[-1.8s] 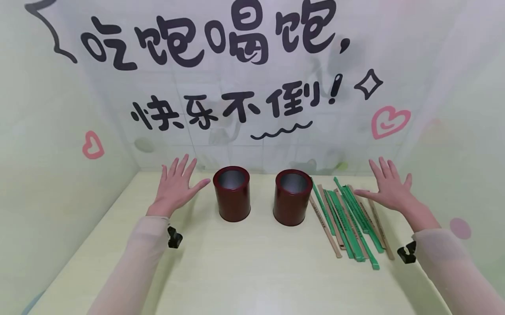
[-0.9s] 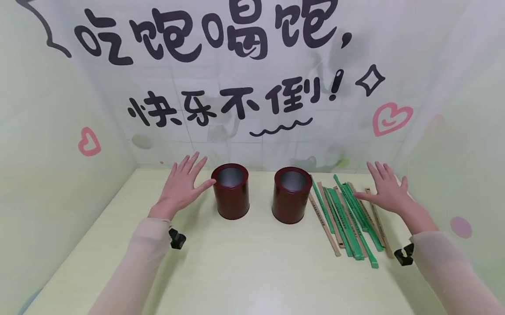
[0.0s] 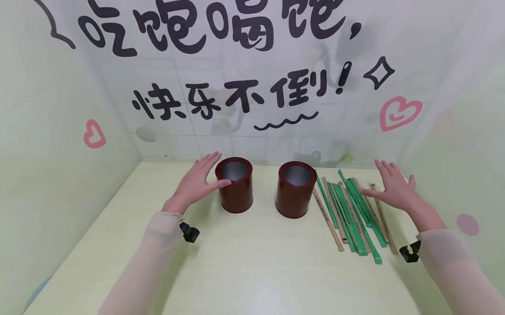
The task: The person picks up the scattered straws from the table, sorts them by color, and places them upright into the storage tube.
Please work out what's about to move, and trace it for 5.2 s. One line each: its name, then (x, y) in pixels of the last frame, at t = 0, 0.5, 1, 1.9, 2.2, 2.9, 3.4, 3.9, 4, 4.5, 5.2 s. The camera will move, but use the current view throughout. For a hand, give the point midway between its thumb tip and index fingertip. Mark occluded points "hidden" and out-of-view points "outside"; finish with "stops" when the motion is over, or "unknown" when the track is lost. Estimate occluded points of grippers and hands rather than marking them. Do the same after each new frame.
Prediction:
right hand: (361, 175) (363, 176) (365, 179) (369, 185) (371, 187) (373, 194) (378, 199) (379, 207) stops

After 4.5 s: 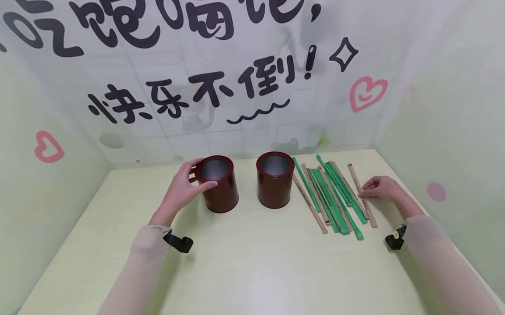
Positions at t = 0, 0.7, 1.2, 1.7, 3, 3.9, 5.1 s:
brown paper-wrapped straw: (362, 195) (365, 195) (363, 188) (358, 168) (306, 130) (266, 123) (241, 160)
right hand: (354, 192) (355, 193) (352, 183) (349, 167) (299, 141) (256, 134) (240, 140)

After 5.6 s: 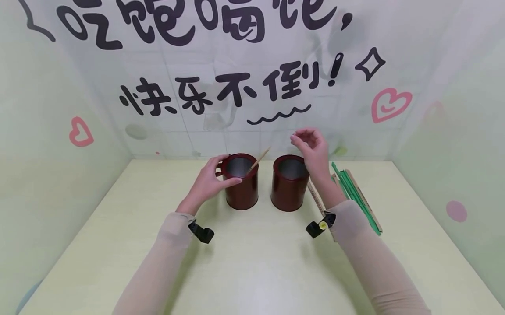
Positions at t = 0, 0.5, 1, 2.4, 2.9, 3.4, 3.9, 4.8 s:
brown paper-wrapped straw: (364, 199) (364, 199) (364, 199) (364, 199) (364, 199) (364, 199) (367, 202) (366, 188)
right hand: (287, 135) (305, 134) (329, 141) (363, 178) (360, 191) (360, 201) (361, 202) (359, 191)

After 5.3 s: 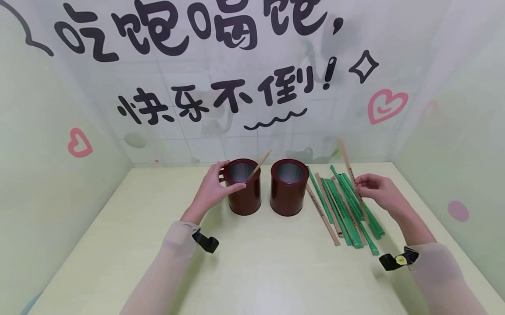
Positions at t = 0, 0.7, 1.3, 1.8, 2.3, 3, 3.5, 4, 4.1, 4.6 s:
brown paper-wrapped straw: (353, 180) (322, 172) (299, 156) (282, 149) (271, 141) (256, 170) (257, 165) stops
right hand: (348, 186) (317, 178) (294, 167) (275, 162) (262, 154) (254, 156) (277, 151) (304, 160) (307, 163) (315, 174)

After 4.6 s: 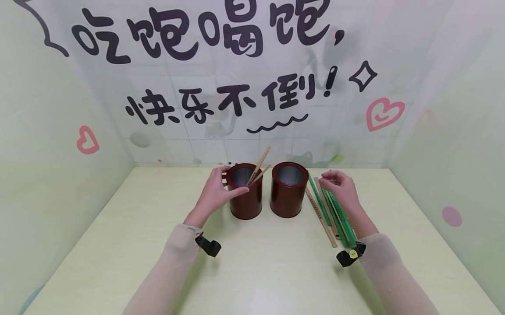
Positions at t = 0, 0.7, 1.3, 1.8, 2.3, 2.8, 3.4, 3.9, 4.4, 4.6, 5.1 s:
brown paper-wrapped straw: (320, 216) (320, 216) (320, 216) (320, 217) (323, 212) (329, 188) (323, 173) (297, 154) (283, 142) (279, 145) (261, 165)
right hand: (315, 177) (312, 191) (309, 206) (309, 211) (312, 204) (322, 187) (316, 176) (288, 160) (272, 151) (267, 153) (264, 161)

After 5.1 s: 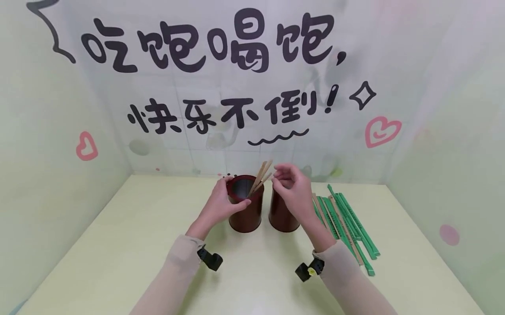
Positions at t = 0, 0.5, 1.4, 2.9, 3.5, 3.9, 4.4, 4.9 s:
brown paper-wrapped straw: (346, 230) (346, 230) (346, 230) (346, 230) (350, 230) (350, 228) (346, 218) (339, 205)
right hand: (267, 173) (297, 177) (332, 194) (338, 222) (337, 225) (340, 224) (337, 216) (331, 205)

